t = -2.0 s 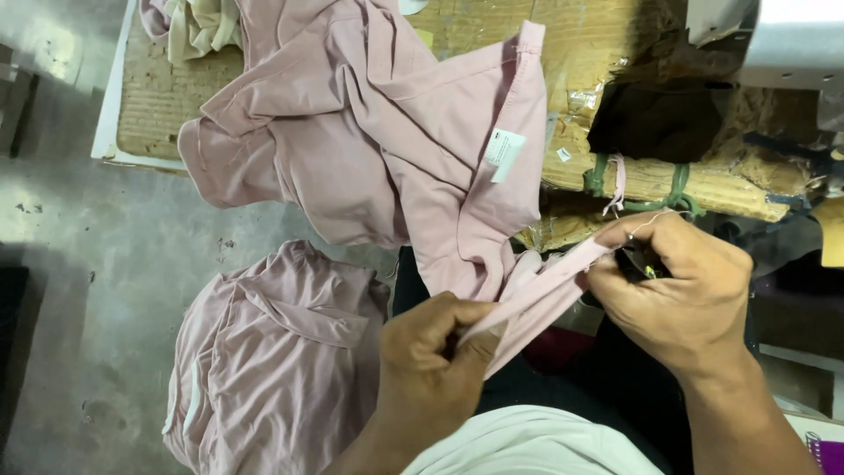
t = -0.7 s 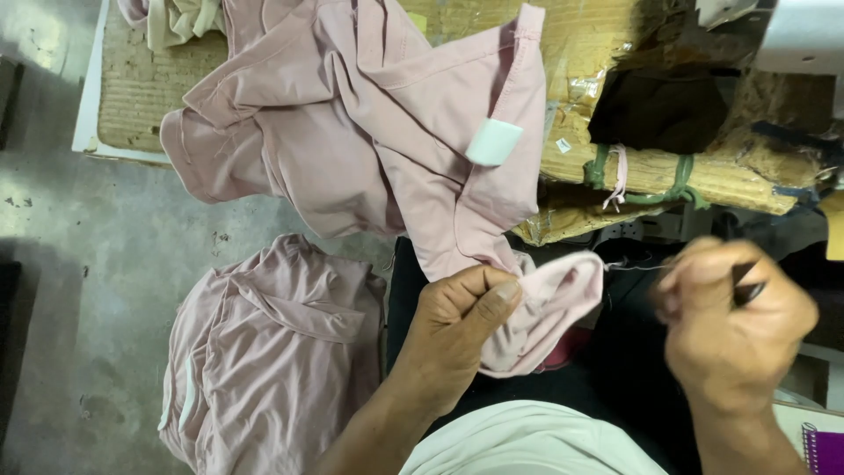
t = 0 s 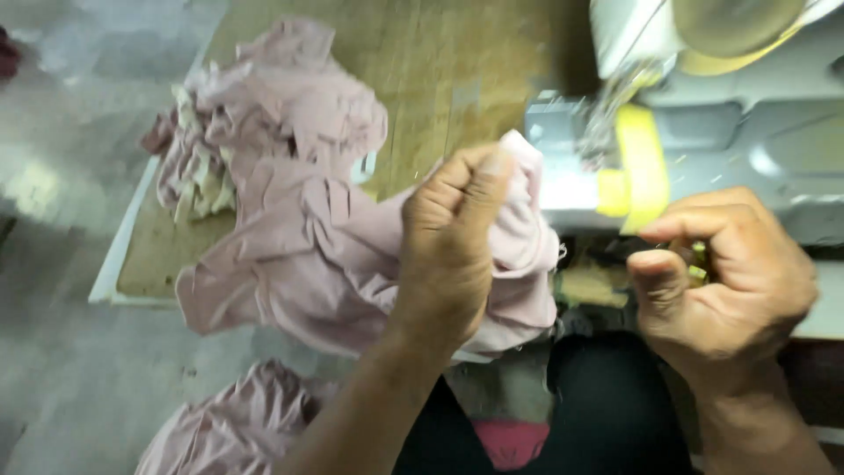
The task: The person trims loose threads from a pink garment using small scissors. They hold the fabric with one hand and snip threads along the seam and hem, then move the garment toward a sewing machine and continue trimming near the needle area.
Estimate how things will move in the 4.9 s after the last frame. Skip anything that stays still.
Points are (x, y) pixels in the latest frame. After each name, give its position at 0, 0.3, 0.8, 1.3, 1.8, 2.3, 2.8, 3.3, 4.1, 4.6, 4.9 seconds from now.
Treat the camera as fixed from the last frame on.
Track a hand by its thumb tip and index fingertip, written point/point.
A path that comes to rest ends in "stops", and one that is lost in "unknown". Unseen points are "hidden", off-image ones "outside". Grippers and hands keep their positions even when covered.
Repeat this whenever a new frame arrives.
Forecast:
pink garment with white label: (363, 267) (369, 264) (374, 226) (375, 222) (375, 219) (371, 218) (371, 221) (371, 224) (364, 229) stops
yellow-green thread snips: (694, 261) (711, 187) (683, 167) (678, 170) (678, 173) (689, 176) (714, 184) (694, 184) (702, 190) (692, 189) (677, 168)
left hand: (504, 165)/(523, 174) (578, 151)/(591, 175) (580, 130)/(595, 142) (583, 138)/(599, 145) (581, 140)/(599, 146) (589, 143)/(605, 147) (594, 143)/(608, 146) (593, 139)/(607, 141) (611, 156)/(622, 155) (573, 140)/(596, 140) (564, 136)/(589, 138)
right hand: (647, 258)/(650, 237) (675, 169)/(670, 137) (638, 149)/(664, 123) (633, 153)/(659, 130) (630, 155)/(647, 134) (637, 162)/(661, 138) (668, 167)/(703, 141) (643, 169)/(673, 151) (635, 158)/(645, 165) (628, 166)/(648, 143) (636, 143)/(648, 134)

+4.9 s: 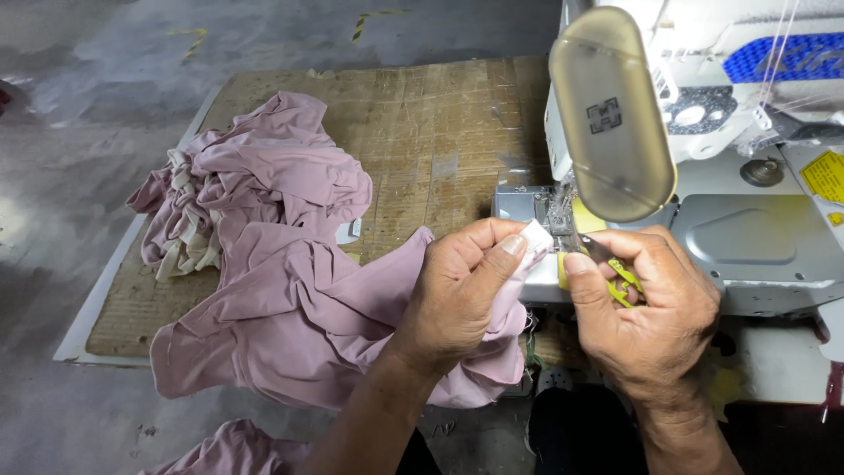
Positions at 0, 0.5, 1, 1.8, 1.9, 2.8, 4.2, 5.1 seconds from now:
yellow-green thread snips: (612, 273) (600, 273) (607, 276) (655, 270) (649, 274) (618, 297) (624, 307) (645, 268)
left hand: (520, 241)/(542, 242) (527, 245)/(546, 240) (531, 246)/(548, 244) (552, 250)/(565, 255) (550, 247)/(563, 253) (552, 253)/(560, 260) (555, 258)/(564, 263) (578, 223)/(591, 230)
right hand: (578, 251)/(587, 243) (561, 255)/(584, 249) (567, 253)/(584, 252) (636, 258)/(646, 267) (629, 266)/(638, 269) (576, 273)/(605, 263) (570, 270)/(590, 274) (613, 246)/(625, 227)

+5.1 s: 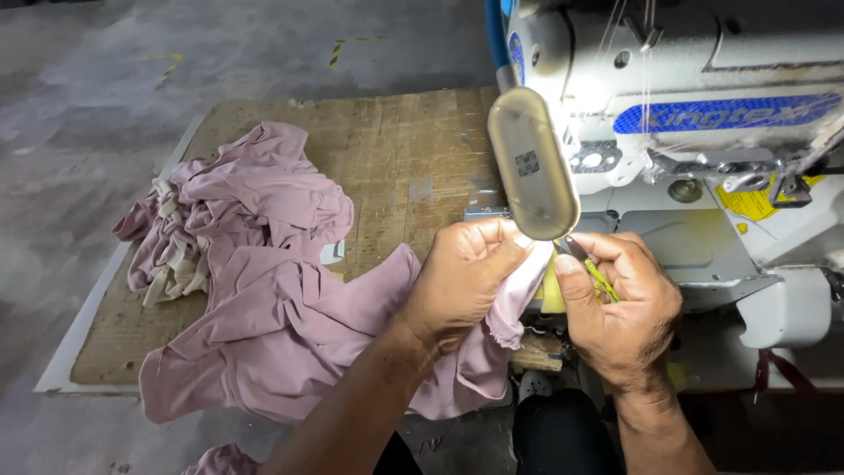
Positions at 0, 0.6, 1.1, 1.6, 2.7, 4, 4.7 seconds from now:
pink garment with white label: (330, 332) (329, 320) (326, 314) (332, 308) (330, 314) (335, 312) (337, 312)
yellow-green thread snips: (593, 274) (592, 283) (596, 292) (597, 293) (589, 294) (587, 292) (595, 298)
left hand: (536, 238)/(548, 243) (536, 241)/(538, 254) (528, 240)/(533, 225) (518, 237)/(526, 215) (517, 242)/(522, 225) (520, 241)/(521, 218) (521, 261)/(509, 225)
right hand: (566, 257)/(576, 240) (559, 262)/(571, 253) (556, 264)/(583, 287) (558, 264)/(582, 287) (545, 266)/(574, 286) (544, 266)/(577, 280) (531, 286)/(568, 261)

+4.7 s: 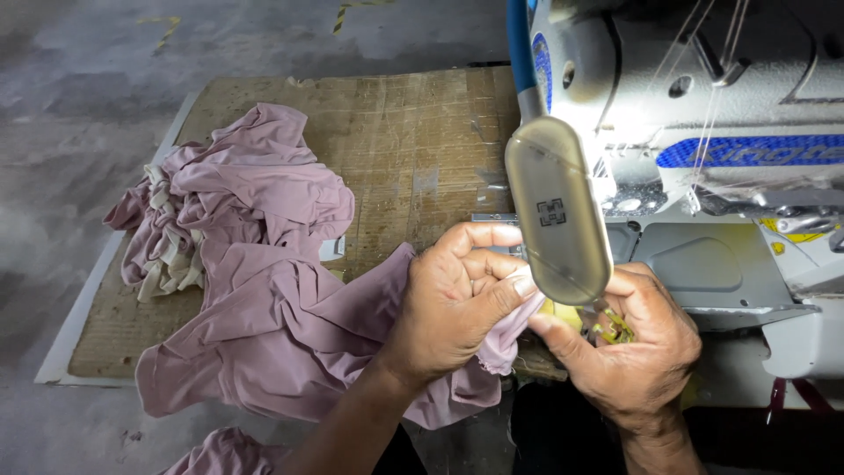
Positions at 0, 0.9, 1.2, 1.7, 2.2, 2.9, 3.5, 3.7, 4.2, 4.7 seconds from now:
yellow-green thread snips: (608, 325) (598, 307) (601, 313) (600, 318) (608, 315) (610, 314) (600, 318) (599, 319) (597, 318) (604, 336)
left hand: (530, 283)/(518, 240) (513, 266)/(501, 239) (513, 264)/(502, 241) (516, 260)/(504, 242) (525, 267)/(512, 249) (525, 262)/(506, 245) (521, 259)/(518, 261) (521, 259)/(503, 241) (526, 261)/(507, 243) (529, 265)/(510, 245)
right hand: (539, 307)/(580, 281) (551, 279)/(567, 279) (569, 284)/(576, 273) (548, 283)/(589, 315) (562, 278)/(589, 291) (571, 272)/(593, 305) (549, 285)/(584, 313) (548, 285)/(589, 320) (548, 284)/(591, 323) (534, 330)/(584, 298)

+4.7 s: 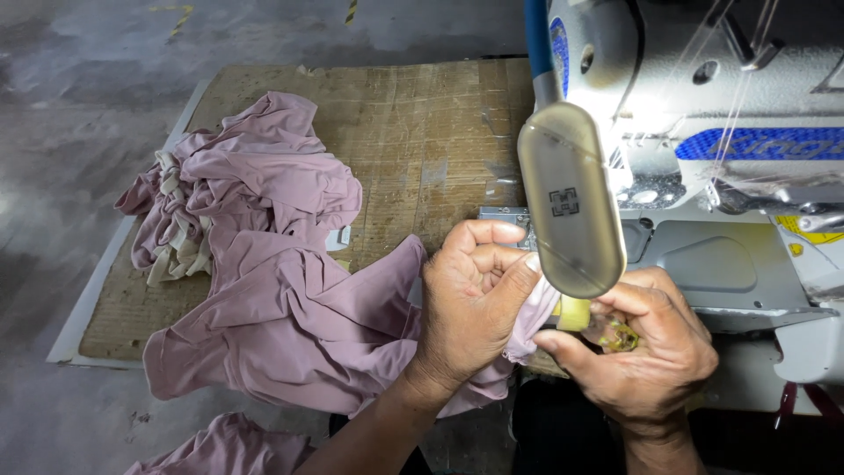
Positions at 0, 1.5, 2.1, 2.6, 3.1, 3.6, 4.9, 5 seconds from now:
yellow-green thread snips: (612, 332) (603, 321) (605, 314) (599, 309) (598, 311) (604, 315) (602, 315) (595, 315)
left hand: (536, 259)/(518, 239) (513, 276)/(513, 257) (531, 268)/(541, 286) (524, 258)/(545, 276) (527, 261)/(542, 281) (524, 264)/(541, 278) (524, 269)/(537, 287) (523, 268)/(536, 288)
right hand: (540, 324)/(592, 294) (559, 292)/(566, 290) (564, 287)/(572, 278) (556, 284)/(573, 272) (555, 279)/(572, 279) (562, 284)/(579, 274) (569, 298)/(581, 273) (558, 295)/(577, 282)

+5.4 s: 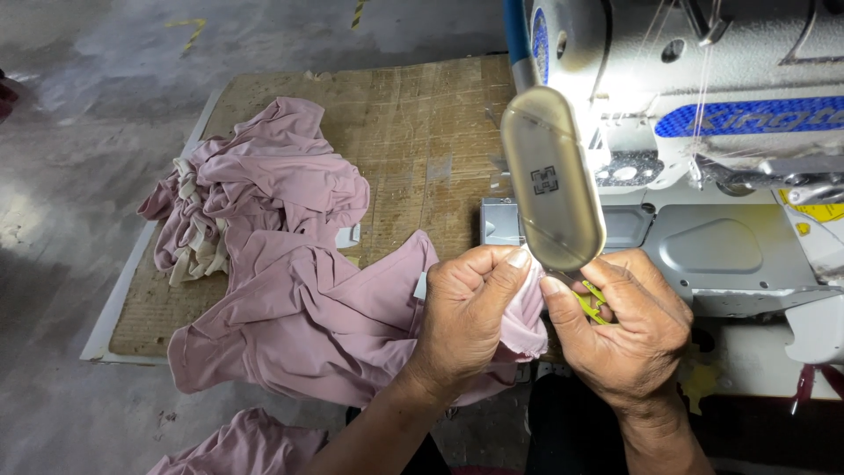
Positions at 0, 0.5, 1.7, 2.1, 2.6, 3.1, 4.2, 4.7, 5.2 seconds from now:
yellow-green thread snips: (588, 298) (589, 297) (605, 299) (610, 303) (611, 305) (600, 307) (595, 293) stops
left hand: (523, 254)/(540, 270) (528, 256)/(534, 285) (543, 264)/(554, 277) (541, 261)/(552, 290) (535, 261)/(547, 282) (549, 287)/(543, 307) (517, 241)/(525, 270) (520, 242)/(525, 270) (528, 248)/(530, 275)
right hand: (550, 276)/(572, 273) (549, 272)/(569, 268) (563, 275)/(589, 258) (573, 277)/(594, 270) (560, 289)/(598, 264) (550, 301)/(559, 300) (549, 269)/(574, 264) stops

